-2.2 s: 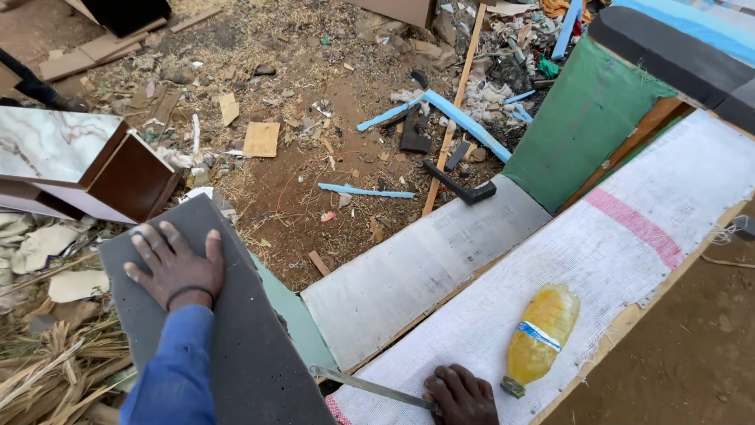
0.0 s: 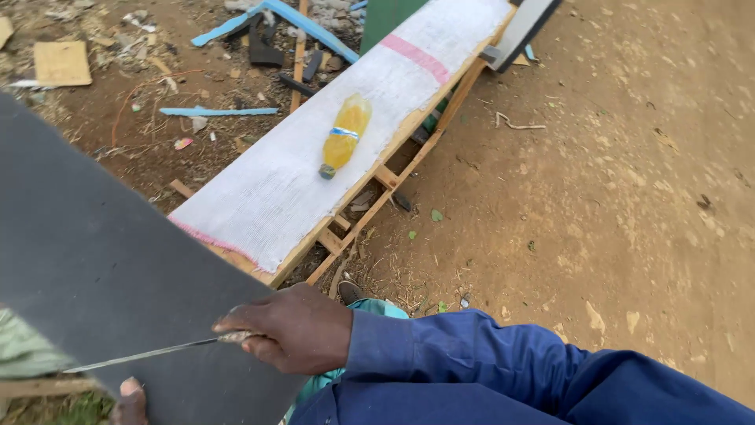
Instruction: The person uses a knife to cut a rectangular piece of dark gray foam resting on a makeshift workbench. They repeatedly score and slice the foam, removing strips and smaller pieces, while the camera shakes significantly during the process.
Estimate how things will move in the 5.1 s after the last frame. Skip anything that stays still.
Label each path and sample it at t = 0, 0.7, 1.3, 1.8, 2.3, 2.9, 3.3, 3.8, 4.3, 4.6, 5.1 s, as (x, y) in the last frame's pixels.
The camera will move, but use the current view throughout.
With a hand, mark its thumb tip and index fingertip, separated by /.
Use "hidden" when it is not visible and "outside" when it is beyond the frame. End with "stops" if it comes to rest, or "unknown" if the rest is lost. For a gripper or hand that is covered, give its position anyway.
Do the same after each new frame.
long thin knife: (189, 346) (105, 395) (95, 402) (125, 387) (144, 370) (165, 378) (170, 388) (177, 402) (173, 383) (199, 381) (196, 371)
long dark gray foam sheet: hidden (194, 261) (213, 245) (212, 240) (181, 226) (148, 217) (136, 214) (144, 211) (126, 258) (121, 246) (89, 228)
right hand: (248, 341)/(218, 325) (123, 384)/(107, 362) (83, 395)/(78, 383) (115, 382)/(113, 372) (135, 379)/(138, 365) (152, 380)/(159, 369) (161, 398)/(170, 378) (168, 392)/(178, 378) (159, 376)/(155, 370) (170, 363)/(177, 374) (187, 374)/(183, 373)

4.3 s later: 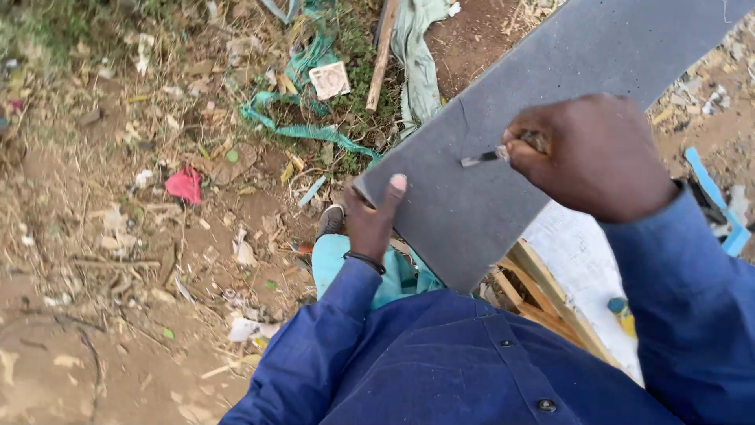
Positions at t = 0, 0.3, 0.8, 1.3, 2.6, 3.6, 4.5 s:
long thin knife: (498, 153) (466, 165) (474, 163) (497, 172) (598, 282) (702, 228) (491, 148)
long dark gray foam sheet: (554, 100) (564, 99) (588, 76) (600, 55) (608, 63) stops
notched dark gray foam piece: hidden hidden hidden hidden (408, 215) outside hidden
left hand: (401, 181)/(358, 172) (437, 205)/(401, 207) (438, 200)/(393, 211) (439, 201)/(391, 209) (405, 207)/(371, 211) (446, 162)/(438, 153) (471, 166)/(473, 175)
right hand: (517, 146)/(512, 139) (489, 143)/(487, 151) (478, 157)/(475, 153) (500, 168)/(500, 162) (619, 279)/(620, 277) outside (496, 138)/(502, 131)

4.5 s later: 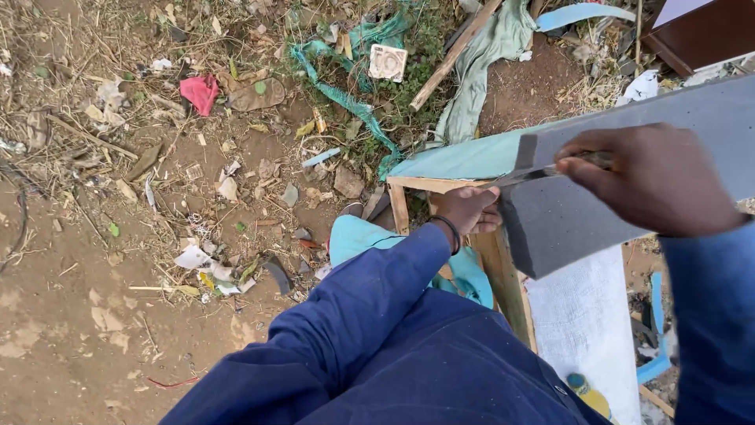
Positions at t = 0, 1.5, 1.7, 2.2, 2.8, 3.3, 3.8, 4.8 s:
long thin knife: (545, 172) (568, 198) (522, 194) (523, 205) (581, 219) (627, 234) (707, 332) (593, 276)
long dark gray foam sheet: (649, 159) (649, 159) (649, 159) (649, 159) (649, 159) (649, 159) (652, 152) outside
left hand: (498, 188)/(493, 199) (492, 197)/(493, 198) (486, 194)/(488, 197) (481, 189)/(481, 194) (499, 169)/(494, 181) (510, 173)/(491, 169) (561, 213)/(567, 154) (679, 215)/(725, 142)
right hand: (558, 165)/(561, 162) (588, 207)/(577, 202) (539, 196)/(538, 197) (532, 213)/(532, 218) (673, 279)/(669, 261) (674, 288)/(656, 274) (675, 385)/(676, 361) (564, 307)/(574, 306)

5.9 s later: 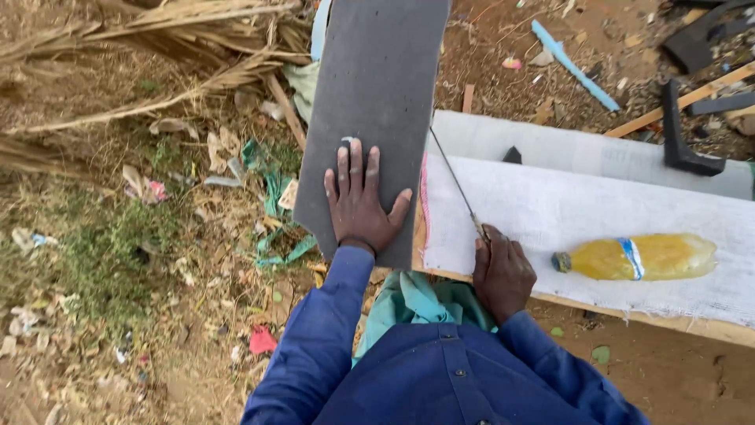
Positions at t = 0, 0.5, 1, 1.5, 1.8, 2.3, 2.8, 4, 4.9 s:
long thin knife: (462, 195) (464, 198) (462, 123) (398, 114) (392, 109) (381, 109) (368, 112) (355, 116) (376, 107)
long dark gray foam sheet: (375, 106) (374, 114) (352, 111) (356, 100) (354, 93) (359, 84) (362, 79) (359, 102) (357, 73)
left hand: (410, 193)/(374, 149) (410, 192)/(376, 150) (395, 194)/(361, 149) (364, 198)/(365, 156) (362, 198)/(359, 153) (362, 199)/(361, 154) (361, 196)/(361, 153) (361, 193)/(360, 152) (353, 190)/(352, 146)
right hand: (479, 242)/(486, 227) (480, 243)/(487, 227) (459, 188)/(461, 189) (404, 171)/(409, 171) (394, 171)/(401, 168) (387, 173)/(397, 166) (380, 171)/(389, 163) (372, 172)/(379, 164) (379, 175)/(388, 173)

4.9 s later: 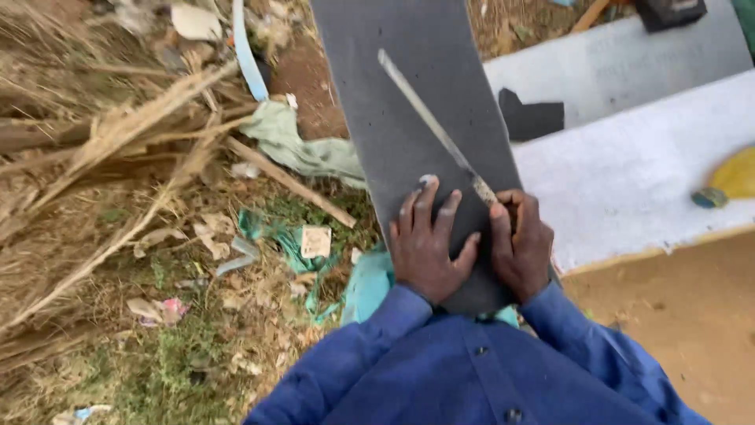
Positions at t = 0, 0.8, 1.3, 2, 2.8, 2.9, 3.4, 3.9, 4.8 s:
long thin knife: (448, 142) (457, 146) (456, 144) (436, 134) (333, 206) (336, 204) (352, 201) (362, 209) (366, 258)
long dark gray foam sheet: (419, 118) (385, 105) (375, 107) (368, 147) (353, 146) (349, 145) (355, 150) (354, 150) (327, 156)
left hand: (474, 243)/(455, 200) (375, 147)/(350, 130) (370, 133)/(349, 137) (359, 166)/(364, 168) (384, 203)/(387, 204) (384, 202)/(387, 204) (384, 204)/(390, 203) (381, 205)/(387, 205) (340, 216)/(344, 215)
right hand: (495, 213)/(498, 205) (495, 209)/(498, 203) (497, 207)/(500, 202) (481, 192)/(484, 181) (338, 205)/(347, 192) (341, 205)/(352, 189) (347, 192)/(366, 187) (361, 193)/(375, 197) (375, 248)/(378, 248)

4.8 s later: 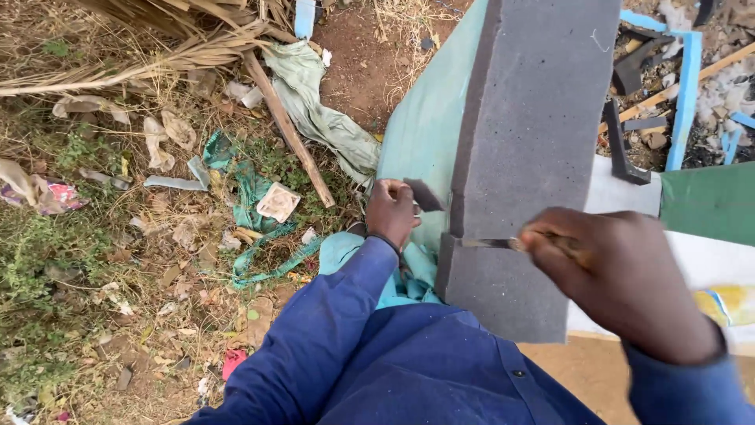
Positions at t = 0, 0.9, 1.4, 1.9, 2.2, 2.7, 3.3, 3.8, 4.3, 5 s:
long thin knife: (510, 243) (475, 252) (470, 276) (469, 295) (487, 329) (594, 330) (739, 171) (574, 155) (560, 162) (597, 155)
long dark gray foam sheet: (533, 136) (532, 137) (531, 145) (529, 152) (529, 155) (533, 151) (533, 151) (541, 120) (540, 102) (557, 123)
small dark gray foam scrap: (422, 195) (433, 227) (432, 226) (428, 225) (431, 227) (388, 204) (300, 177) stops
left hand: (407, 189)/(405, 189) (457, 249)/(427, 217) (451, 248)/(426, 215) (447, 247)/(425, 213) (447, 246)/(426, 211) (420, 216)/(408, 205) (455, 150)/(441, 130) (520, 120)/(471, 97) (502, 132)/(470, 88) (542, 164)/(543, 97)
right hand: (531, 239)/(527, 240) (479, 256)/(487, 257) (477, 281)/(489, 289) (474, 300)/(486, 303) (501, 346)/(504, 338) (662, 379)/(636, 363) (652, 255)/(648, 242) (563, 217)/(569, 223) (562, 220)/(568, 225) (581, 222)/(584, 222)

